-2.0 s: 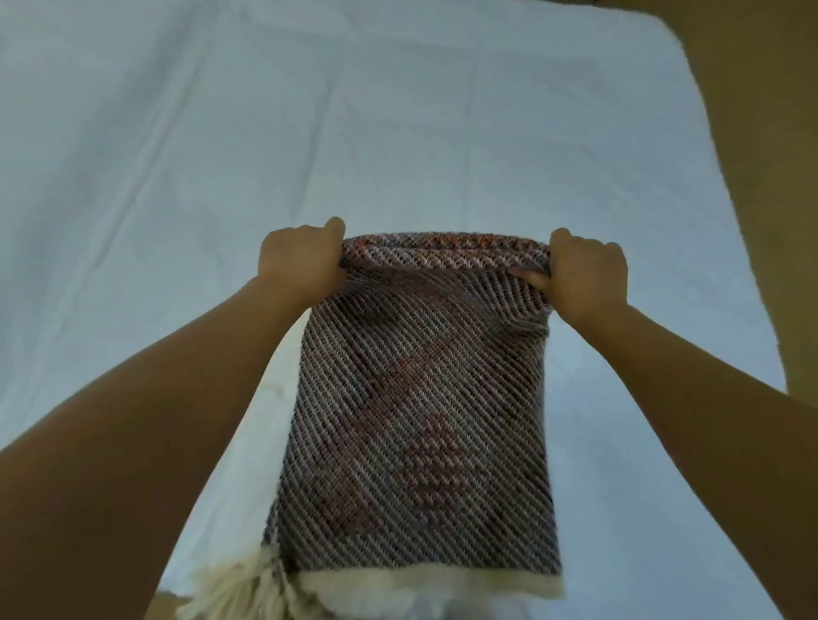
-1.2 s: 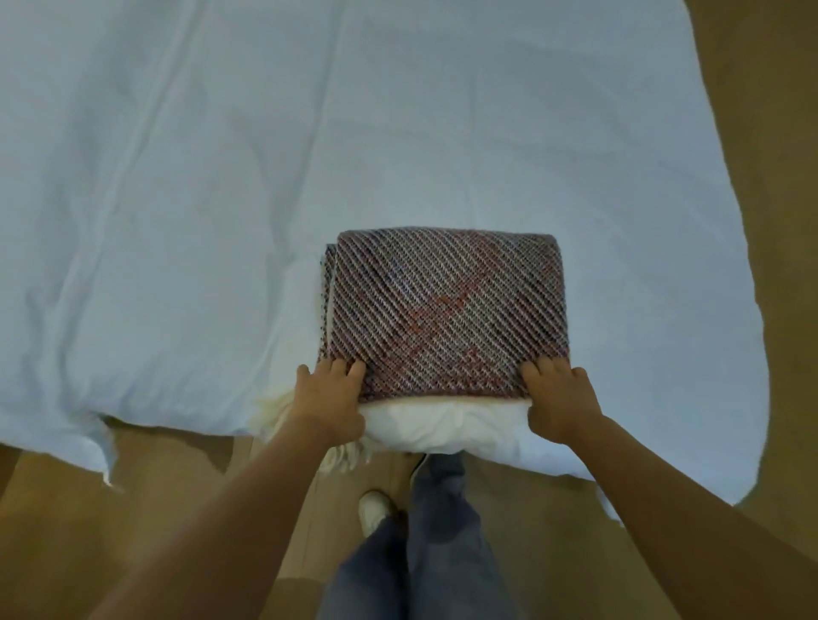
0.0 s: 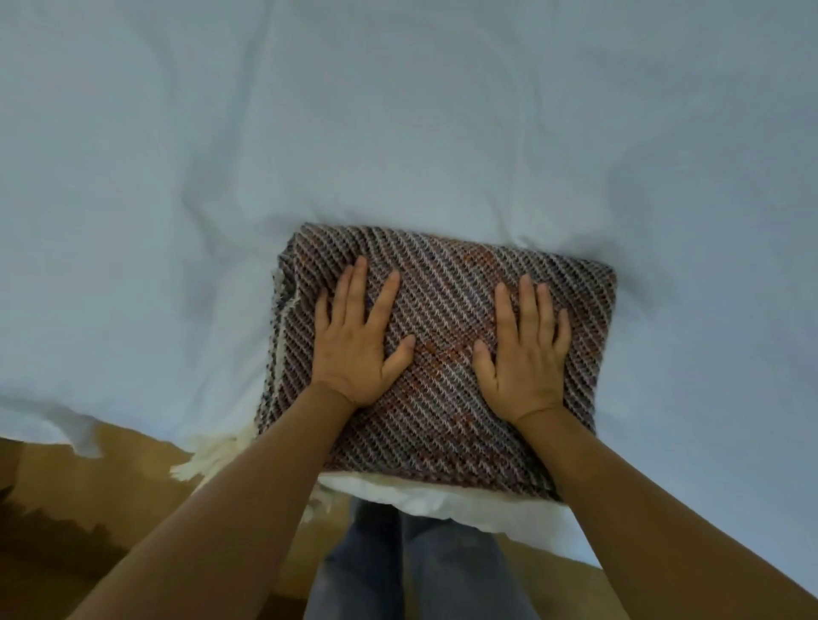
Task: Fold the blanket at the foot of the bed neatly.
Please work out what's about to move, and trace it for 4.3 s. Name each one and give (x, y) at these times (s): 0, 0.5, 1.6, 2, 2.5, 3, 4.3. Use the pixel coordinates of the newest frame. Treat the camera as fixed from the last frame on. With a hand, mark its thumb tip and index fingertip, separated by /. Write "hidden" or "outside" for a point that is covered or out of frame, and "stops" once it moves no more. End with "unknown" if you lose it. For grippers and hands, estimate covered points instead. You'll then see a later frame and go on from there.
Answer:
brown woven blanket with diagonal stripes: (438, 358) (440, 387) (382, 392) (411, 380) (459, 381) (462, 403) (428, 383)
left hand: (410, 331)/(389, 270) (309, 284)/(239, 258) (301, 292)/(292, 303) (306, 303)/(278, 256) (597, 279)/(581, 245) (667, 219)/(616, 207) (388, 289)/(379, 235)
right hand: (477, 340)/(502, 286) (344, 281)/(326, 229) (240, 212)/(298, 228) (305, 190)/(329, 173) (609, 298)/(606, 337) (549, 410)/(548, 400) (401, 296)/(417, 246)

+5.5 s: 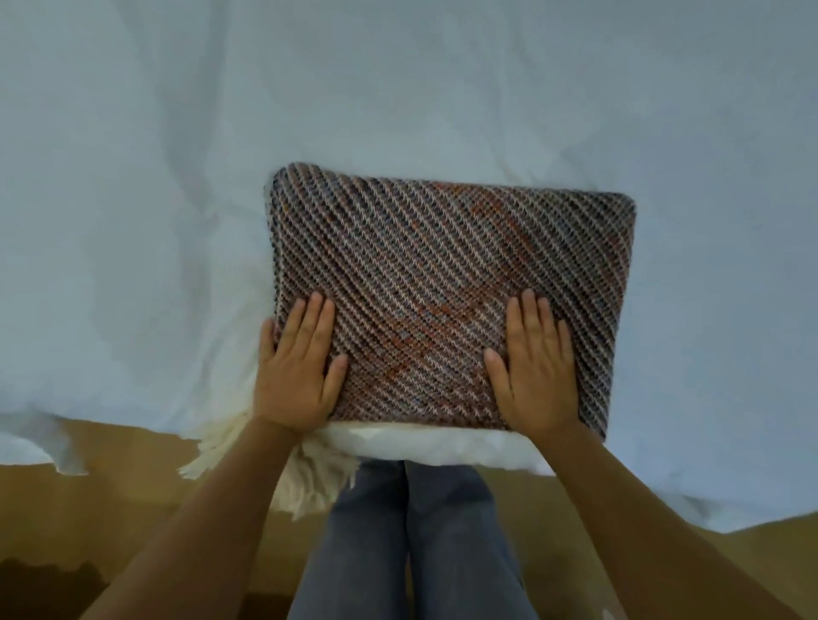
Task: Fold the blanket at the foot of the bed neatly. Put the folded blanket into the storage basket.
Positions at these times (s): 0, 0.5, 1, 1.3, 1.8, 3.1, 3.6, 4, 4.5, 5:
brown woven blanket with diagonal stripes: (445, 304) (447, 313) (641, 455) outside outside outside outside outside outside outside
left hand: (346, 351)/(323, 302) (347, 287)/(283, 254) (578, 395)/(507, 317) outside outside outside outside outside outside outside
right hand: (490, 346)/(516, 297) (549, 310)/(593, 292) (773, 458)/(798, 442) outside outside outside outside outside outside outside

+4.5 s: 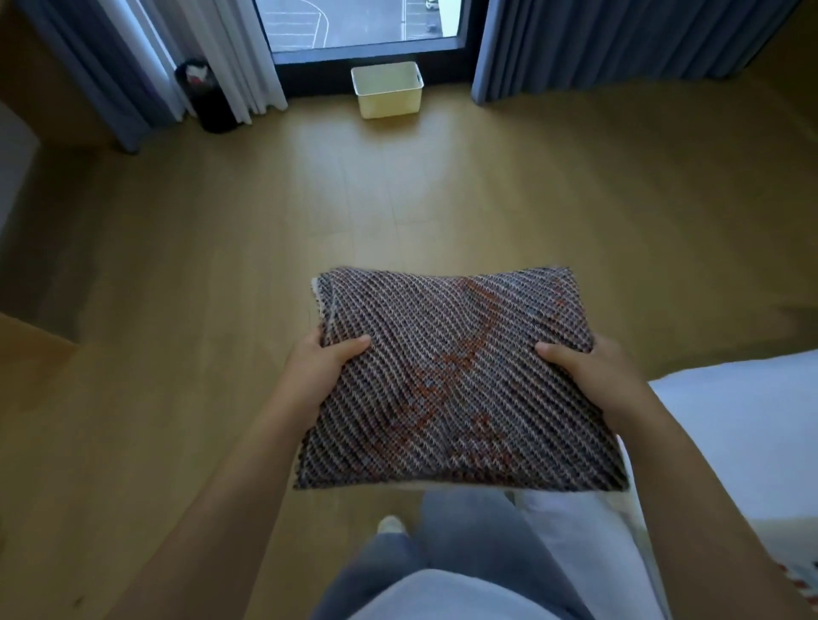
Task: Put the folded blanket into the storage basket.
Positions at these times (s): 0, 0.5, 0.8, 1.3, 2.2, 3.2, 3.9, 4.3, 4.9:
brown woven blanket with diagonal stripes: (454, 380) (448, 123) (432, 46) outside outside (386, 71) (387, 89) (387, 89) outside
left hand: (369, 331)/(353, 318) (388, 117)/(378, 113) (385, 46)/(376, 48) outside outside (366, 78)/(358, 80) (382, 108)/(374, 91) (383, 107)/(376, 89) outside
right hand: (534, 339)/(541, 331) (497, 108)/(500, 106) (472, 37)/(476, 37) outside outside (408, 72)/(413, 73) (398, 103)/(394, 88) (398, 105)/(394, 90) outside

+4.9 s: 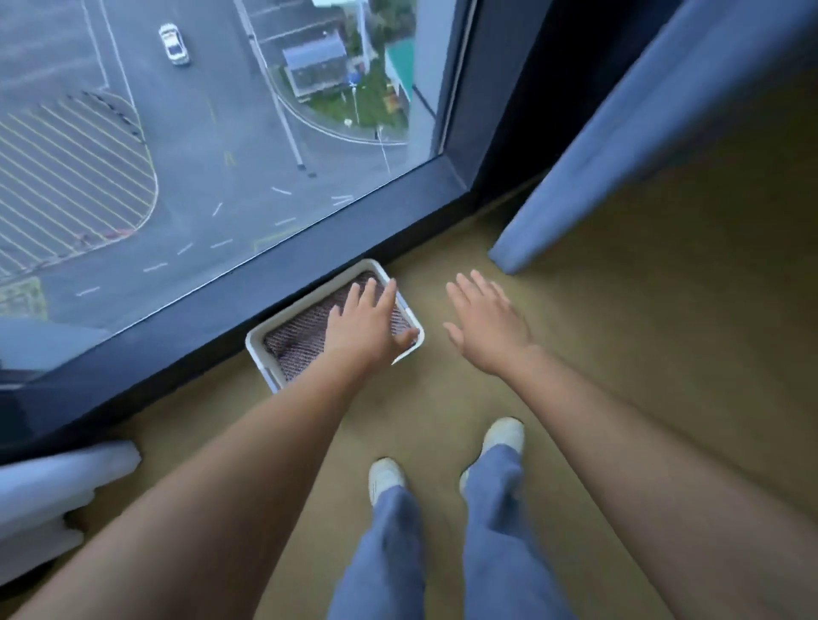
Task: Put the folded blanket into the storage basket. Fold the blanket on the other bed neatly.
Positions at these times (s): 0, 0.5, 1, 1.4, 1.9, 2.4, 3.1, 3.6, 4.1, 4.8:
left hand: (416, 323)/(389, 271) outside unknown
right hand: (442, 318)/(448, 272) outside unknown

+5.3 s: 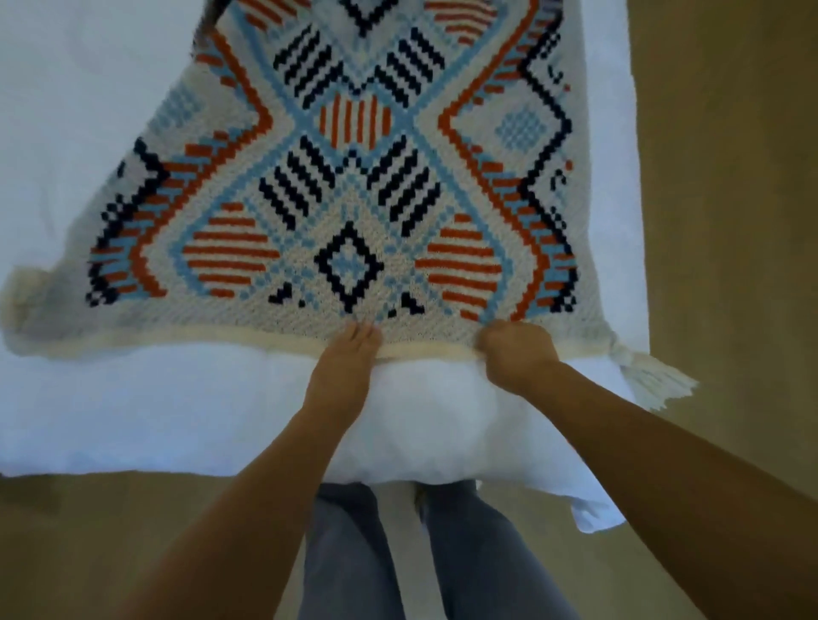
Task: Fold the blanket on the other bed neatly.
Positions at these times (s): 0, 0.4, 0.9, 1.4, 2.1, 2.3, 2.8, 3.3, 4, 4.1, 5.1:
cream blanket with orange, blue and black geometric pattern: (358, 128) (353, 123) (366, 72) (366, 72) (366, 72) (366, 72) (366, 72) (366, 72) (366, 72) (366, 72) (424, 51)
left hand: (358, 352)/(372, 315) (443, 363)/(449, 308) (696, 345)/(662, 293) outside outside outside outside outside outside outside outside
right hand: (494, 349)/(485, 344) (520, 370)/(520, 350) (775, 348)/(757, 321) outside outside outside outside outside outside outside outside

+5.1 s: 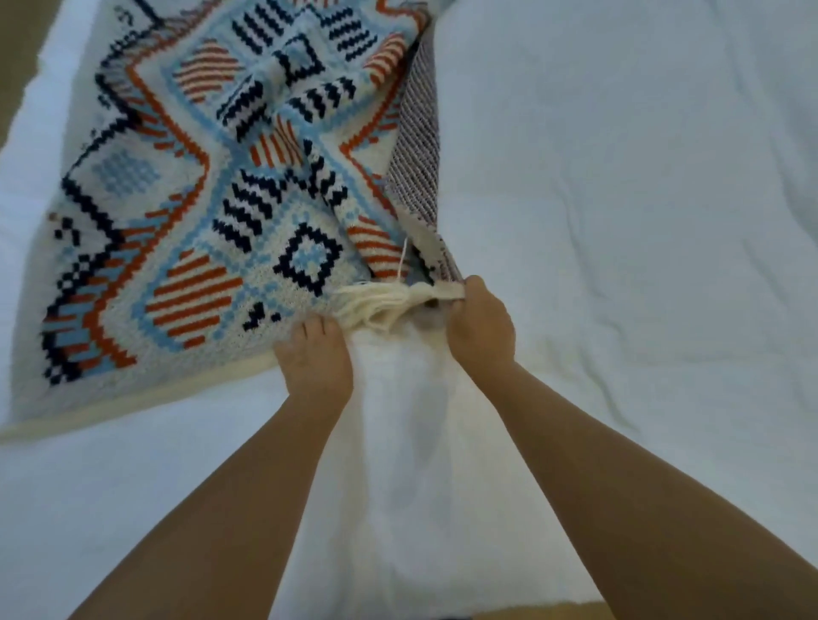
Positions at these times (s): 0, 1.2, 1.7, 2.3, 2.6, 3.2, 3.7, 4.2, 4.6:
cream blanket with orange, blue and black geometric pattern: (262, 141) (309, 131) (307, 134) (310, 129) (291, 135) (194, 149) (113, 156) outside outside
left hand: (329, 347)/(323, 312) (293, 443)/(294, 440) (425, 405)/(423, 354) (422, 430)/(426, 395) (253, 400)/(256, 337) outside/(7, 413) outside outside outside
right hand: (460, 294)/(459, 298) (521, 465)/(509, 479) (509, 362)/(520, 369) (543, 399)/(552, 385) (372, 394)/(372, 369) (150, 409)/(133, 374) (35, 456)/(36, 420) outside outside

